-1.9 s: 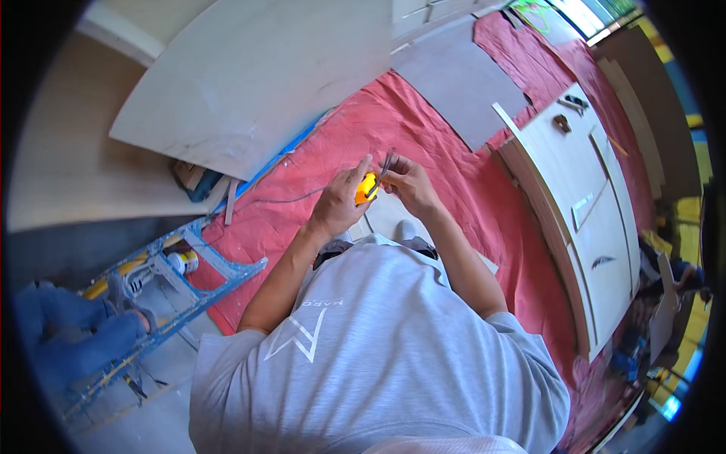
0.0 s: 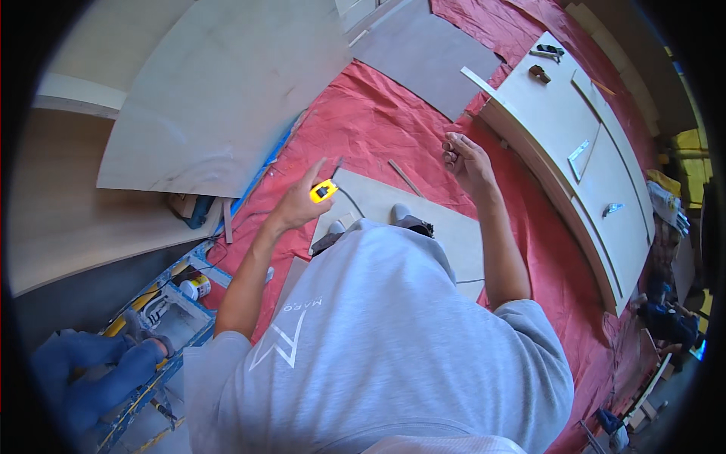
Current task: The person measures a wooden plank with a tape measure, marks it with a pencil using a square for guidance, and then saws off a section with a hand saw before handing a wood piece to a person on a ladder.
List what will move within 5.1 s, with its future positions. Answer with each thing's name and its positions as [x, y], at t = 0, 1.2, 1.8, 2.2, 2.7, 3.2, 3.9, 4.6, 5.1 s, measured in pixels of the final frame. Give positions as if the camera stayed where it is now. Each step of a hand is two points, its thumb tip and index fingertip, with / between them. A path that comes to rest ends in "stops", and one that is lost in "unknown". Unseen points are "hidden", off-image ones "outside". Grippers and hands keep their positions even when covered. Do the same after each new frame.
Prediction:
yellow tape measure: [323, 191] [290, 193] [278, 201] [302, 200] [355, 200] [371, 195] [497, 192] [558, 189] [553, 209]
left hand: [334, 201]/[325, 157] [290, 206]/[293, 187] [280, 212]/[279, 206] [308, 210]/[305, 205] [358, 211]/[354, 205] [386, 201]/[382, 199] [512, 209]/[504, 198] [561, 193]/[555, 189] [557, 213]/[551, 210]
right hand: [452, 135]/[446, 137] [530, 151]/[524, 161] [525, 173]/[520, 178] [475, 174]/[474, 178] [411, 189]/[404, 190] [473, 214]/[461, 213] [542, 272]/[536, 267] [576, 281]/[571, 279] [580, 183]/[579, 185]

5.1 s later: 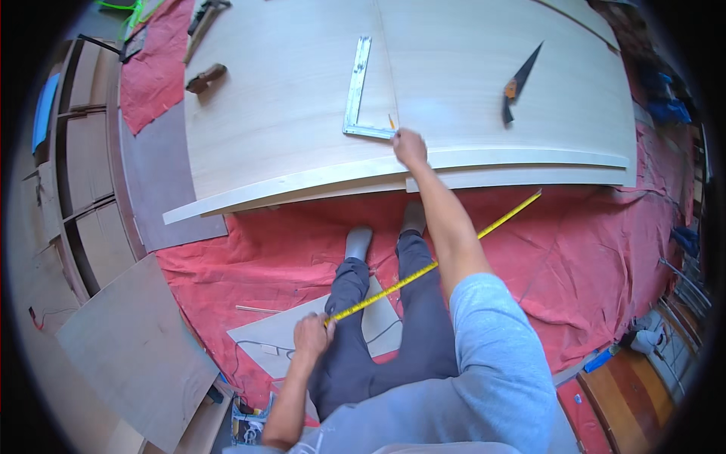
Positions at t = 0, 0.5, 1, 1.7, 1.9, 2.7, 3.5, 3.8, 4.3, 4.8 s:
yellow tape measure: [324, 323] [348, 311] [388, 235] [568, 170] [568, 161] [555, 153] stops
yellow pencil: [391, 121] [441, 168] [512, 255] [614, 270] [608, 276] [628, 209] [601, 145] [604, 144] [608, 145] [600, 147]
left hand: [335, 322]/[326, 321] [356, 307]/[349, 306] [394, 242]/[382, 236] [572, 176]/[561, 171] [571, 167]/[562, 162] [559, 160]/[554, 152] [548, 158]/[552, 151] [551, 156]/[553, 151] stops
right hand: [391, 135]/[397, 137] [373, 99]/[382, 100] [505, 216]/[497, 217] [608, 261]/[605, 255] [602, 270]/[597, 263] [621, 205]/[619, 197] [597, 138]/[594, 140] [600, 137]/[597, 137] [607, 139]/[601, 139] [595, 142]/[592, 142]

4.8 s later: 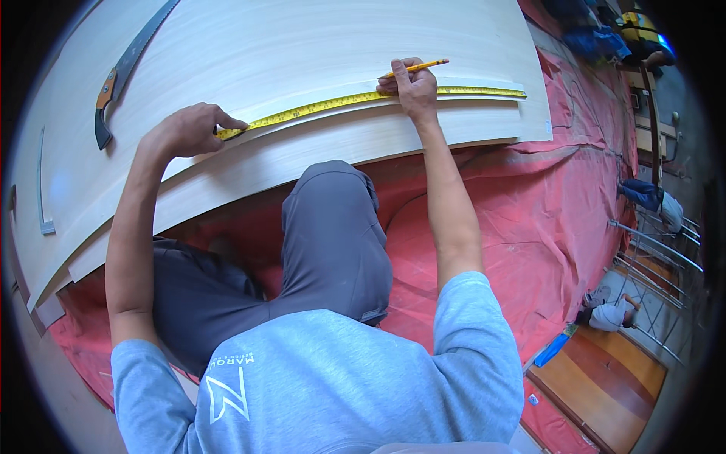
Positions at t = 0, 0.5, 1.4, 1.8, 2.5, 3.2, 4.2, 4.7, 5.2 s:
yellow tape measure: [222, 134] [190, 145] [193, 139] [192, 140] [190, 137] [190, 137] [192, 139] [194, 151] [196, 151]
right hand: [395, 60]/[395, 67] [386, 61]/[389, 69] [394, 61]/[395, 69] [402, 61]/[401, 68] [391, 63]/[392, 72] [387, 68]/[390, 76] [383, 70]/[388, 76] [402, 63]/[397, 72] [389, 68]/[392, 79]

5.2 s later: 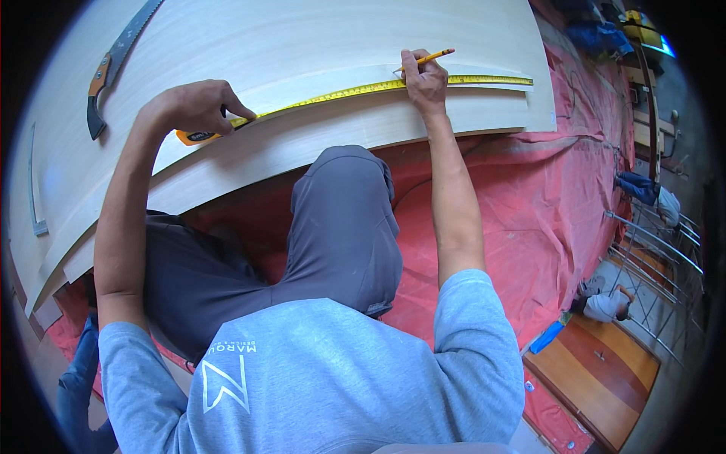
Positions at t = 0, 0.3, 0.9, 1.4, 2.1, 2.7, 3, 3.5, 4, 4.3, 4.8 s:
yellow tape measure: [197, 135] [208, 130] [215, 45] [167, 48] [170, 59] stops
yellow pencil: [424, 60] [433, 64] [388, 59] [398, 68] [439, 82] [447, 76] [439, 75] [449, 79] stops
hand saw with orange and black handle: [115, 54] [115, 54] [115, 54] [115, 54] [123, 41] [119, 47] [111, 53] stops
long narrow pale wooden plank: [161, 159] [161, 159] [161, 159] [161, 159] [173, 144] [186, 145] [191, 148] [215, 130] [217, 125] [216, 125] [210, 127]
left hand: [224, 132]/[249, 118] [232, 129]/[257, 115] [237, 61]/[218, 30] [212, 50]/[199, 13] [115, 92]/[97, 90] [124, 84]/[101, 83] [125, 71]/[102, 66] [215, 23]/outside [204, 27]/outside [200, 29]/outside [197, 28]/[188, 0]
right hand: [403, 52]/[404, 63] [409, 55]/[408, 63] [371, 30]/[367, 27] [384, 50]/[394, 40] [430, 65]/[434, 57] [440, 60]/[442, 54] [433, 59]/[434, 54] [442, 61]/[442, 55] stops

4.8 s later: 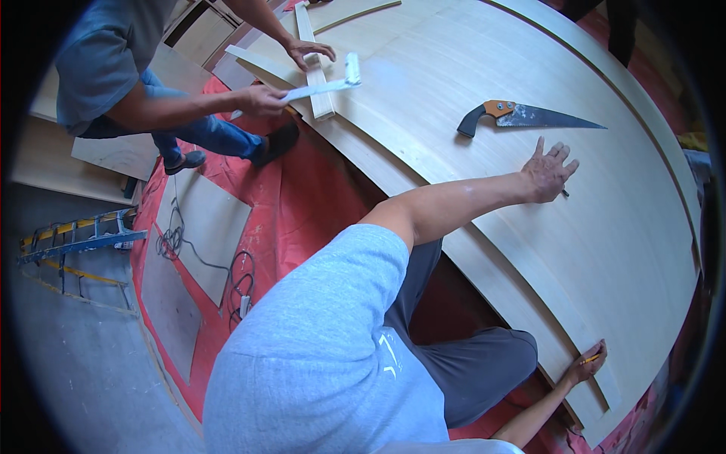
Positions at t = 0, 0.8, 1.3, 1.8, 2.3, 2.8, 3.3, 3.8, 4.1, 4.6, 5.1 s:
yellow pencil: [590, 359] [590, 364] [587, 356] [587, 363] [588, 365] [585, 384] [599, 361] [565, 371] [541, 375] [557, 365] [586, 358]
metal L-shaped square: [324, 87] [324, 87] [324, 87] [324, 87] [324, 87] [438, 49] [419, 14] [615, 328] [592, 343] [600, 328] [601, 327]
long narrow pale wooden plank: [482, 220] [459, 193] [448, 192] [467, 209] [440, 181] [441, 184] [474, 213] stops
left hand: [561, 184]/[574, 160] [528, 123]/[523, 106] [497, 152]/[492, 144] [467, 125]/[458, 114] [477, 137]/[461, 134] [411, 62]/[401, 50] [375, 32]/[374, 22] [595, 261]/[590, 236] [599, 302]/[617, 286] [544, 342]/[574, 326] [543, 338]/[572, 329]
right hand: [599, 346]/[603, 343] [597, 350]/[601, 347] [597, 344]/[601, 340] [596, 355]/[600, 352] [597, 357]/[603, 353] [588, 371]/[601, 370] [607, 348]/[614, 351] [570, 347]/[580, 357] [547, 352]/[553, 366] [547, 352]/[573, 350] [596, 342]/[594, 340]

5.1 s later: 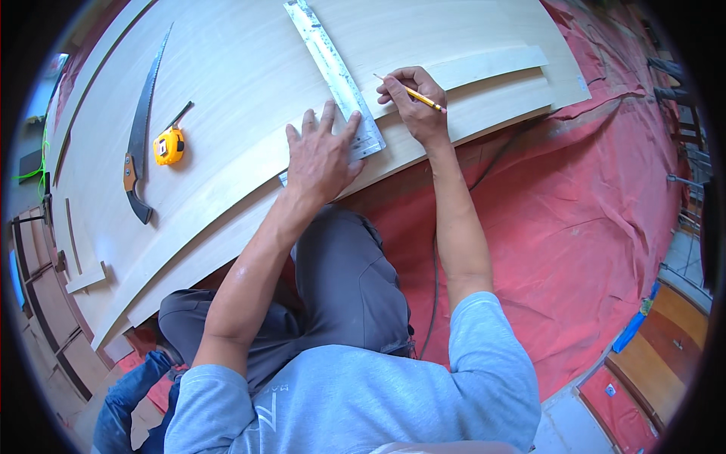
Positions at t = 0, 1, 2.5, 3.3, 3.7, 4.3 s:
yellow pencil: [413, 94] [410, 101] [391, 104] [349, 66] [261, 78] [280, 56]
metal L-shaped square: [338, 77] [332, 80] [331, 76] [281, 40] [240, 57] [240, 57]
hand saw with orange and black handle: [138, 131] [138, 131] [138, 131] [138, 131] [138, 131] [84, 138]
left hand: [354, 161]/[356, 113] [352, 153]/[352, 116] [354, 149]/[355, 115] [308, 94]/[305, 70] [181, 128]/[178, 116] [112, 209]/[106, 208]
right hand: [388, 77]/[389, 77] [382, 88]/[382, 92] [372, 92]/[377, 97] [355, 50]/[350, 42] [297, 57]/[275, 47] [138, 254]/[168, 217]

